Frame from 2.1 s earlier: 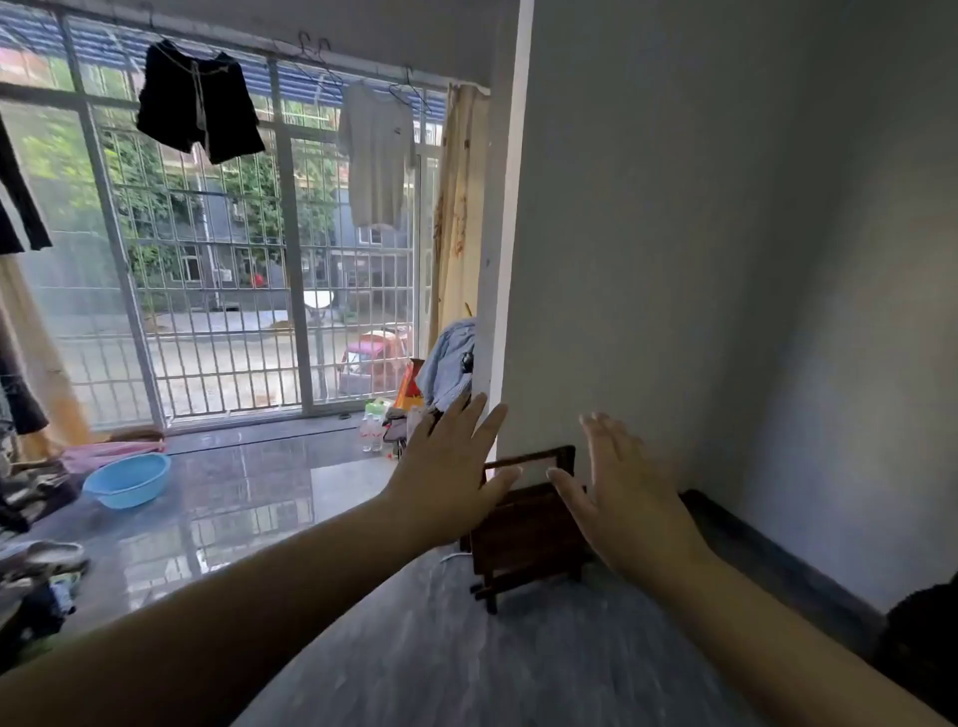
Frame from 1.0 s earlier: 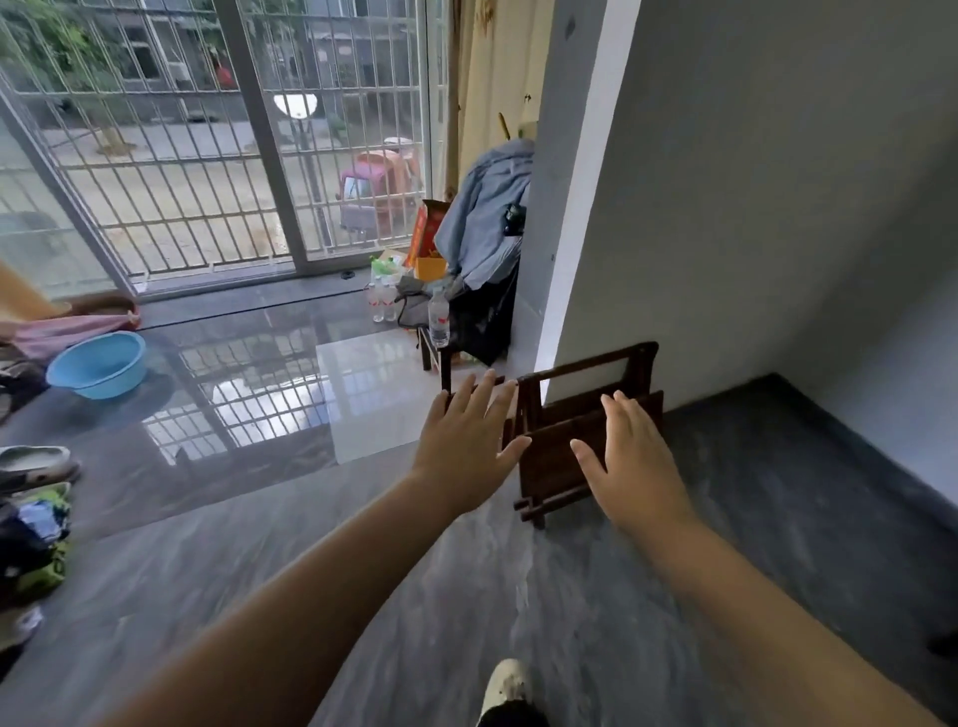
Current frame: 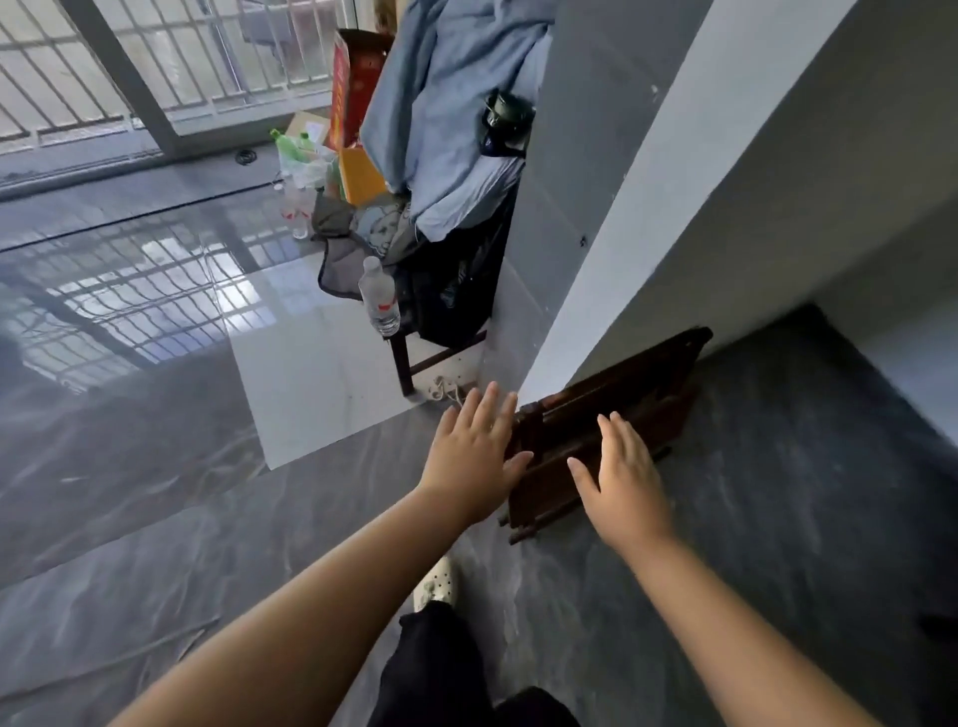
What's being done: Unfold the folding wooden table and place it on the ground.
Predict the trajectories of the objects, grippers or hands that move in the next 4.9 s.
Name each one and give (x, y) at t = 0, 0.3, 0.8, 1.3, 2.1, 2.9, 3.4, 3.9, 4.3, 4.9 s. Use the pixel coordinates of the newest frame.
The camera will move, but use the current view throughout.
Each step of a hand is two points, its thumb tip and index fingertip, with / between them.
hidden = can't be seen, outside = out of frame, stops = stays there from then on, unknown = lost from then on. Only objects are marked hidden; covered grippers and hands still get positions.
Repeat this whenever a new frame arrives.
folding wooden table: (593, 423) (593, 423) (593, 423) (613, 433) (651, 443) (567, 575) outside outside outside outside
left hand: (531, 445)/(512, 384) (523, 422)/(510, 379) (524, 423)/(514, 390) (531, 433)/(526, 406) (563, 495)/(561, 460) outside outside outside outside outside
right hand: (571, 455)/(603, 410) (540, 420)/(553, 386) (537, 426)/(533, 394) (550, 430)/(540, 412) (610, 461)/(605, 457) outside outside outside outside outside

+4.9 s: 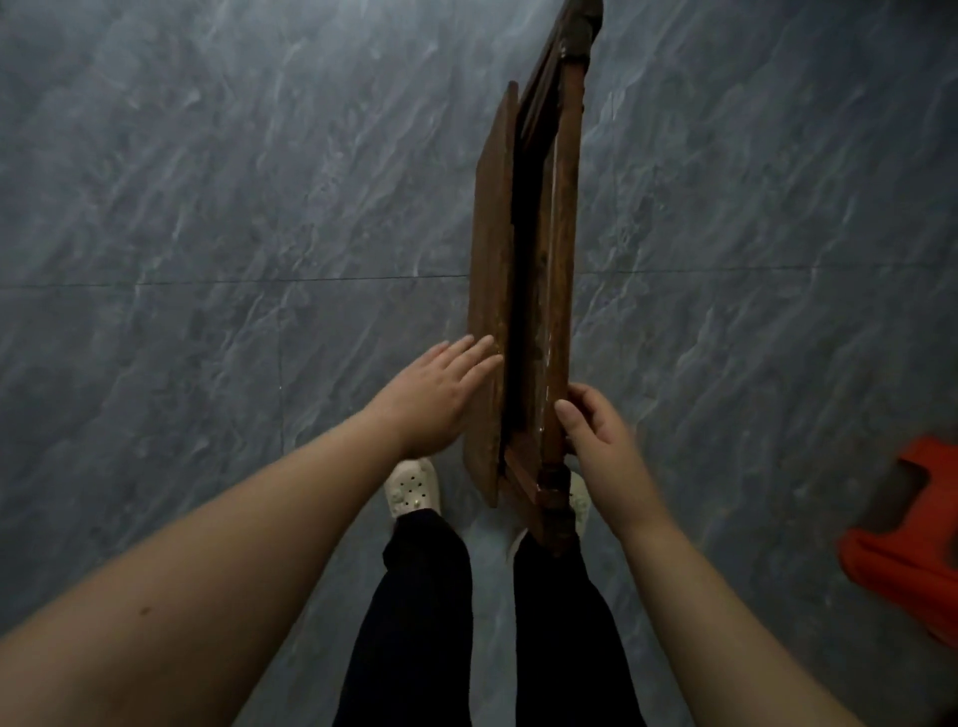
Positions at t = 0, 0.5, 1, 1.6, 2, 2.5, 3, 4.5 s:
folding wooden table: (527, 277) (549, 289) (515, 285) (268, 262) (236, 260) (277, 250) (306, 264) (504, 278)
left hand: (478, 399)/(501, 345) (496, 371)/(537, 362) (483, 375)/(505, 371) (328, 402)/(305, 373) (337, 360)/(279, 366) (370, 352)/(307, 369) (385, 359)/(327, 368) (387, 364)/(323, 380)
right hand: (556, 400)/(544, 385) (600, 404)/(584, 386) (542, 400)/(532, 378) (453, 393)/(451, 374) (464, 395)/(454, 383) (496, 394)/(480, 383) (527, 365)/(492, 344) (675, 395)/(656, 380)

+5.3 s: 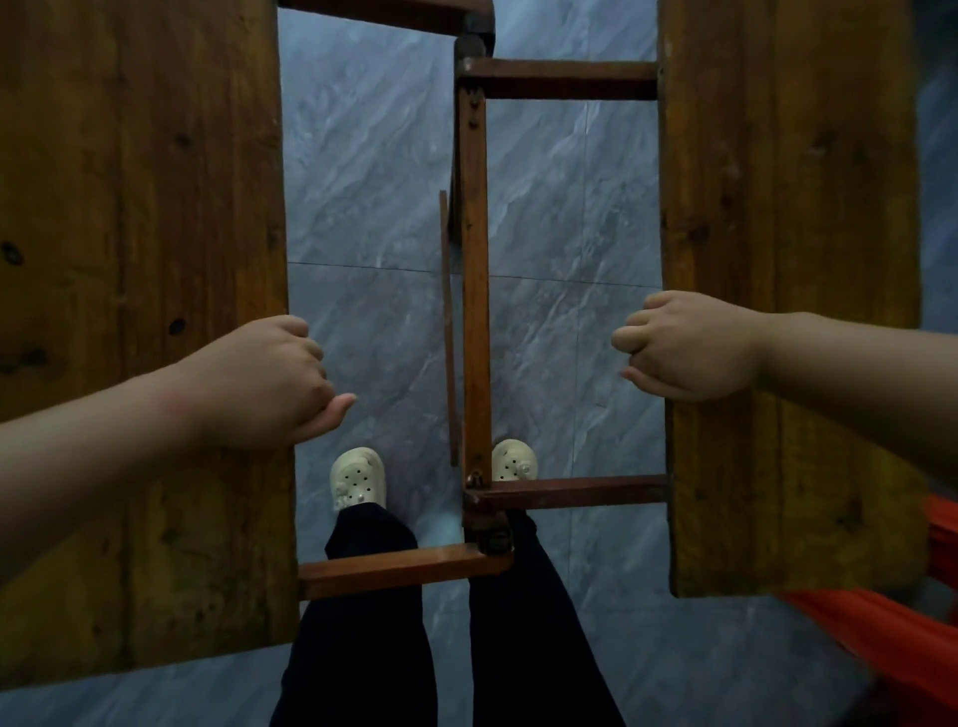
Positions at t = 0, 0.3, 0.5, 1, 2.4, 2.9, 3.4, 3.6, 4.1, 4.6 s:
folding wooden table: (474, 285) (443, 298) (470, 298) (500, 294) (408, 218) (415, 223) (420, 233) (421, 232) (425, 245) (426, 245)
left hand: (359, 394)/(294, 411) (412, 399)/(349, 411) (450, 420)/(401, 423) (476, 404)/(425, 413) (421, 341)/(399, 351) (430, 337)/(409, 345) (449, 341)/(429, 348) (448, 342)/(429, 346) (407, 365)/(396, 298) (357, 332)/(248, 296)
right hand: (613, 371)/(658, 377) (558, 379)/(606, 391) (534, 399)/(576, 407) (547, 388)/(590, 404) (485, 315)/(492, 308) (478, 304)/(492, 296) (459, 308)/(473, 300) (458, 308)/(472, 301) (492, 336)/(478, 281) (540, 288)/(612, 239)

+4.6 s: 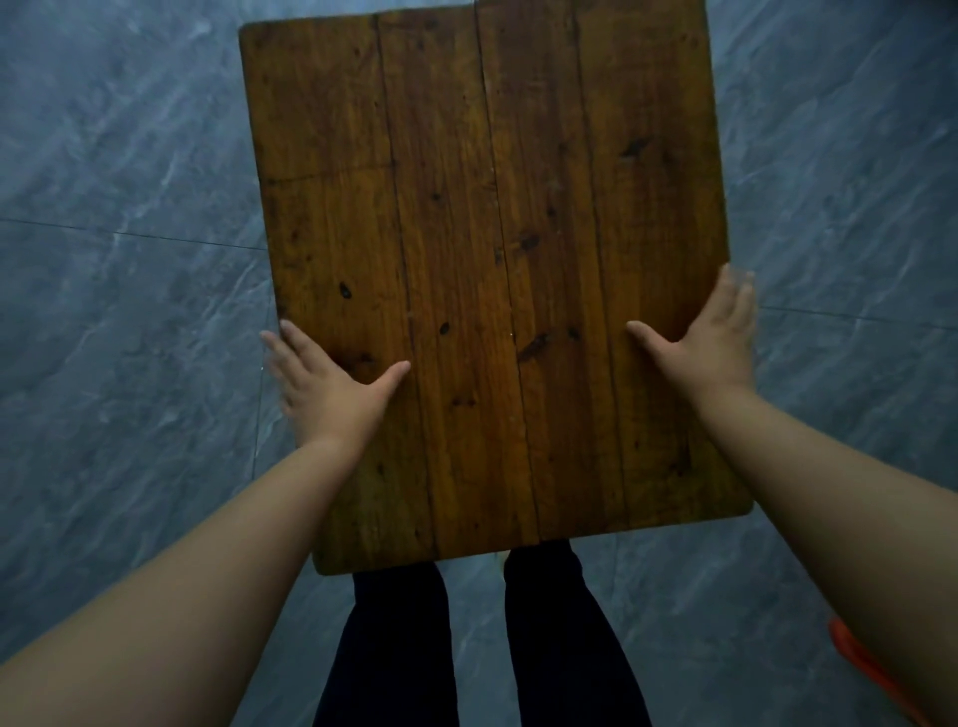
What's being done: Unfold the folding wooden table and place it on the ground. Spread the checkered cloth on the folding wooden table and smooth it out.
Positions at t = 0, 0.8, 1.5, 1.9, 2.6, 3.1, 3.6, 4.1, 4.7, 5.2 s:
folding wooden table: (504, 273) (496, 302) (510, 292) (502, 298) (495, 294) (446, 333) (446, 333) hidden hidden hidden
left hand: (408, 362)/(287, 315) (385, 368)/(273, 298) (394, 366)/(286, 298) (383, 365)/(281, 291) (376, 366)/(287, 284) (351, 345)/(298, 258) unknown
right hand: (628, 321)/(725, 265) (617, 375)/(720, 346) (611, 368)/(716, 324) (604, 379)/(712, 333) (604, 372)/(705, 329) (543, 357)/(600, 281) unknown

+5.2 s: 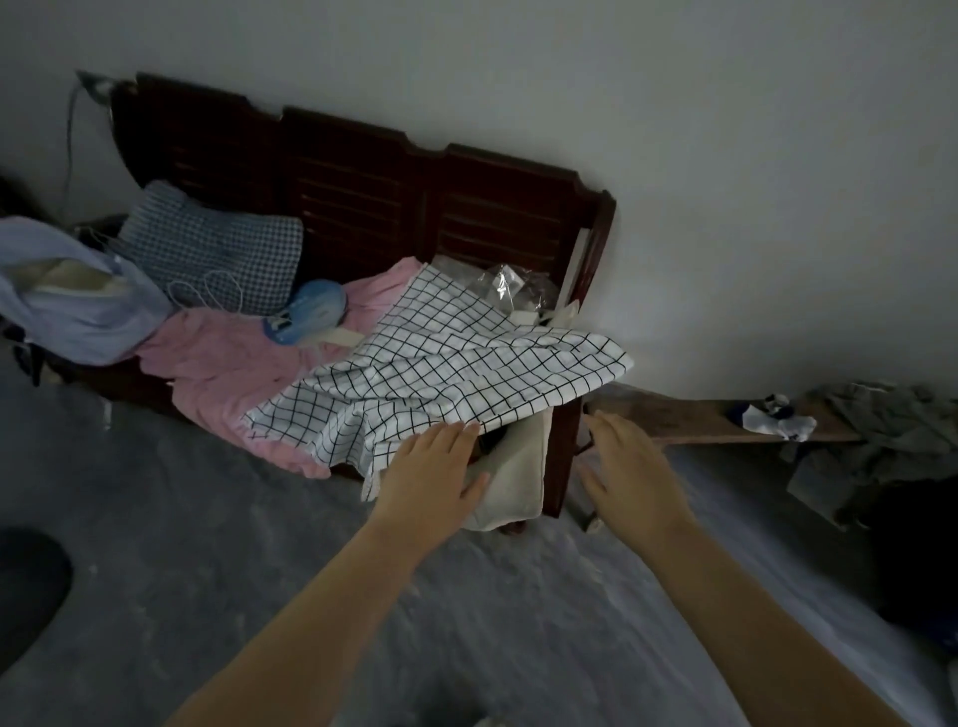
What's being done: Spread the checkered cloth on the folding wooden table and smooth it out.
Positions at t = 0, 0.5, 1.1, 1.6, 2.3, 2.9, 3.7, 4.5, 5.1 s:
white checkered cloth with black grid lines: (434, 375) (434, 375) (451, 386) (454, 383) (446, 357) (451, 365) (447, 370) (455, 495) outside
left hand: (491, 463)/(477, 412) (487, 397)/(481, 375) (484, 435)/(480, 414) (467, 423)/(473, 407) (449, 339)/(455, 340) (432, 350)/(439, 347) (447, 400)/(446, 383) (352, 546)/(375, 520) outside
right hand: (579, 462)/(584, 413) (544, 384)/(540, 358) (555, 409)/(533, 393) (559, 393)/(543, 388) (550, 352)/(542, 331) (582, 345)/(579, 341) (580, 335)/(568, 326) (590, 556)/(572, 535) outside

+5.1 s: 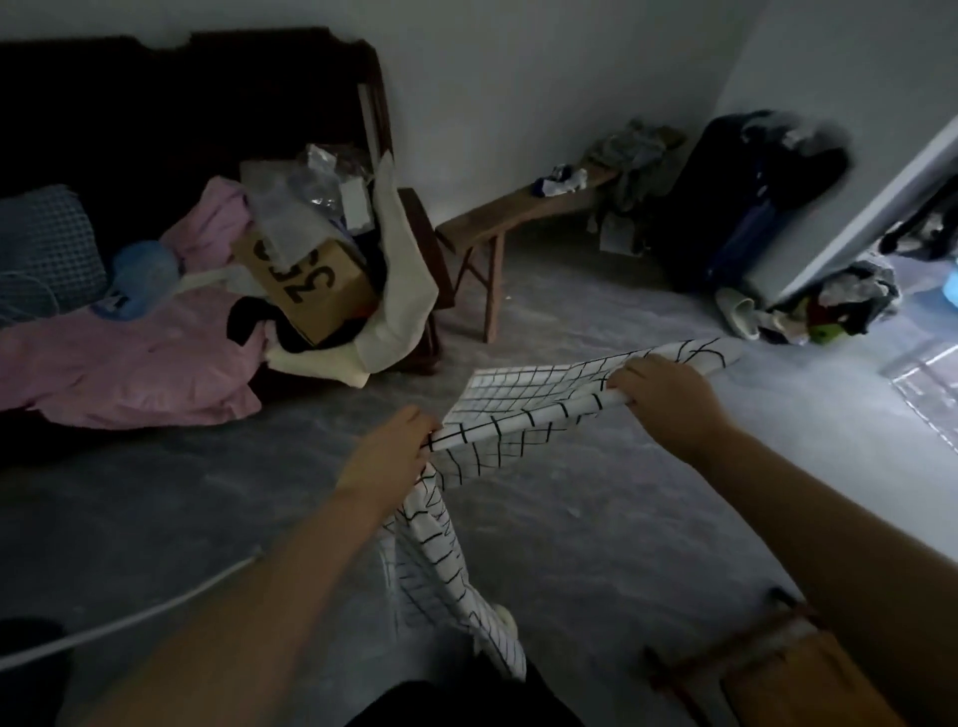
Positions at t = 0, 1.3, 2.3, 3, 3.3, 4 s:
white checkered cloth with black grid lines: (486, 442) outside outside outside outside outside
left hand: (425, 446)/(441, 424) outside outside outside outside outside
right hand: (633, 400)/(617, 390) outside outside outside outside outside

